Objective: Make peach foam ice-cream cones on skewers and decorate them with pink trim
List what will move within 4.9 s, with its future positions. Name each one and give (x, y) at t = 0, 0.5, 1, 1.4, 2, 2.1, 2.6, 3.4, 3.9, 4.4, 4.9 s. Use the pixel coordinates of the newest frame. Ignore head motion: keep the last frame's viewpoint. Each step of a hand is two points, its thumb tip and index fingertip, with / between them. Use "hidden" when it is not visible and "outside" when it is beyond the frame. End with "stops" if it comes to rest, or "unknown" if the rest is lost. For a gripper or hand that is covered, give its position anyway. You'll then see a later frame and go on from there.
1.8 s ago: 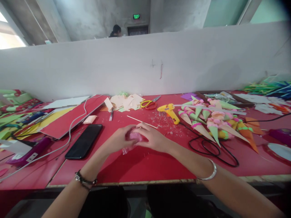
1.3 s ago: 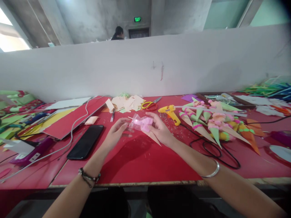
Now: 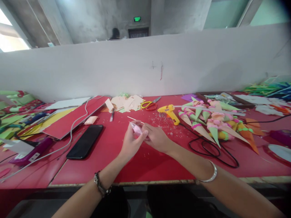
small plastic bag of pink clay: (136, 129) (136, 130) (138, 134) (125, 130) (119, 134) stops
small pink clay ball: hidden hidden hidden (145, 121) (143, 129) (144, 129) (151, 124) (144, 128) (154, 114) (151, 118) (151, 122)
left hand: (146, 131)/(141, 124) (140, 132)/(140, 122) (140, 138)/(140, 125) (130, 136)/(127, 123) (142, 129)/(142, 136) (141, 128)/(140, 136) (136, 126)/(141, 124) (144, 127)/(144, 133) (131, 121)/(131, 120) (136, 125)/(138, 121) (149, 131)/(141, 139)
right hand: (142, 137)/(143, 137) (143, 129)/(137, 128) (139, 136)/(139, 134) (145, 123)/(147, 121) (142, 132)/(140, 132) (143, 131)/(142, 130) (150, 120)/(150, 125) (143, 131)/(141, 130) (154, 114)/(151, 112) (151, 118)/(147, 120) (151, 119)/(147, 124)

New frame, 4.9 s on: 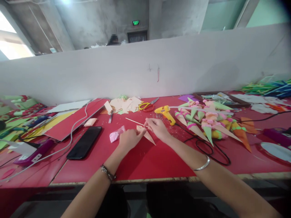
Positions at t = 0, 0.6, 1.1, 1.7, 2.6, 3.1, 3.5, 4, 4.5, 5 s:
peach foam ice-cream cone: (147, 134) (142, 129) (135, 131) (132, 133) (133, 134) (132, 134) (133, 135) (116, 132) (123, 133) (125, 133)
small pink clay ball: (146, 123) (151, 119) (151, 121) (149, 120) (142, 124) (142, 124) (140, 126) (109, 122) (116, 123) (120, 122)
left hand: (145, 131)/(138, 140) (144, 132)/(139, 133) (140, 135)/(137, 135) (138, 139)/(132, 143) (139, 140)/(133, 146) (140, 140)/(133, 145) (141, 141)/(136, 144) (131, 132)/(127, 138) (136, 137)/(134, 140) (139, 137)/(136, 139)
right hand: (147, 120)/(143, 124) (149, 118)/(146, 118) (149, 117)/(147, 122) (147, 120)/(145, 120) (143, 125)/(142, 121) (143, 124)/(141, 121) (142, 125)/(139, 122) (139, 130)/(135, 124) (134, 135)/(135, 135) (143, 123)/(143, 124)

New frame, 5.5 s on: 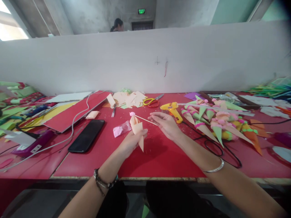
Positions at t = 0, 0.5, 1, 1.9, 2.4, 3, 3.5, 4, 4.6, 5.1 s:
peach foam ice-cream cone: (137, 128) (137, 125) (145, 127) (146, 128) (146, 128) (146, 128) (145, 128) (146, 126) (144, 126) (127, 123)
small pink clay ball: (132, 114) (131, 113) (140, 113) (142, 112) (142, 113) (141, 113) (142, 113) (144, 112) (146, 112) (117, 112)
left hand: (148, 129)/(144, 134) (147, 129)/(146, 131) (151, 133)/(151, 140) (152, 135)/(151, 141) (152, 137)/(151, 141) (153, 136)/(151, 141) (152, 134)/(150, 138) (152, 136)/(152, 139) (148, 134)/(149, 136) (137, 124)/(142, 120)
right hand: (154, 117)/(152, 115) (154, 116)/(153, 116) (151, 120)/(152, 118) (149, 121)/(147, 121) (149, 122)/(148, 122) (149, 123)/(148, 123) (151, 120)/(149, 122) (145, 128)/(144, 124) (144, 131)/(141, 124) (142, 130)/(140, 124)

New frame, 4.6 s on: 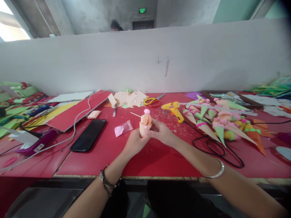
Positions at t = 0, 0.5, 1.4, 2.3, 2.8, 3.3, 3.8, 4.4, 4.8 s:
peach foam ice-cream cone: (145, 125) (129, 123) (140, 124) (142, 125) (143, 125) (144, 126) (145, 126) (145, 126) (130, 120)
small pink clay ball: (147, 111) (119, 112) (136, 109) (139, 110) (140, 111) (140, 112) (144, 112) (143, 111) (136, 110)
left hand: (149, 133)/(150, 136) (138, 123)/(144, 120) (149, 129)/(153, 133) (151, 130)/(152, 137) (151, 130)/(151, 138) (154, 130)/(148, 141) (154, 132)/(148, 142) (152, 130)/(148, 140) (137, 121)/(143, 125)
right hand: (145, 131)/(142, 124) (144, 129)/(142, 124) (160, 110)/(158, 112) (155, 116)/(154, 115) (155, 116)/(153, 116) (153, 118)/(152, 117) (148, 125)/(145, 123) (152, 121)/(148, 118) (147, 127)/(144, 123)

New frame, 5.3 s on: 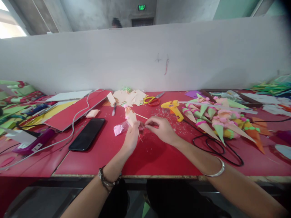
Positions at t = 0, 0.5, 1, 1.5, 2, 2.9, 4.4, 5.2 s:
peach foam ice-cream cone: (132, 119) (138, 121) (142, 123) (144, 125) (144, 125) (137, 120) (142, 121) (146, 124)
small pink clay ball: (127, 108) (135, 107) (139, 109) (143, 111) (144, 110) (134, 106) (141, 105) (147, 108)
left hand: (138, 121)/(142, 128) (145, 124)/(148, 131) (150, 126)/(150, 134) (152, 129)/(151, 137) (150, 129)/(149, 137) (145, 125)/(146, 129) (151, 129)/(151, 129) (154, 130)/(153, 134)
right hand: (146, 125)/(146, 126) (153, 116)/(154, 115) (153, 116)/(154, 115) (149, 122)/(147, 120) (148, 123)/(145, 122) (149, 123)/(148, 119) (156, 112)/(154, 113) (150, 119)/(146, 118)

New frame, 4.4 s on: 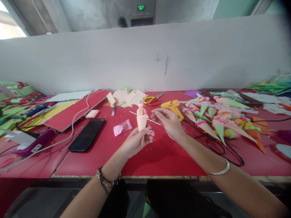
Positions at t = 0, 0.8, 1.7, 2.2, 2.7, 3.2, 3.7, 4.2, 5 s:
peach foam ice-cream cone: (142, 122) (146, 124) (136, 119) (136, 119) (135, 119) (138, 119) (139, 119) (140, 120) (144, 121)
small pink clay ball: (141, 105) (147, 108) (133, 104) (134, 103) (134, 103) (138, 103) (138, 103) (140, 104) (145, 106)
left hand: (151, 129)/(151, 129) (154, 130)/(153, 134) (145, 123)/(148, 125) (146, 124)/(147, 120) (145, 124)/(145, 123) (148, 126)/(148, 125) (148, 126)/(148, 126) (149, 127)/(149, 127) (152, 128)/(151, 133)
right hand: (156, 112)/(153, 113) (150, 120)/(146, 118) (148, 124)/(145, 120) (147, 125)/(143, 125) (153, 115)/(149, 114) (154, 115)/(153, 117) (154, 115)/(153, 112) (156, 113)/(154, 110) (149, 120)/(146, 119)

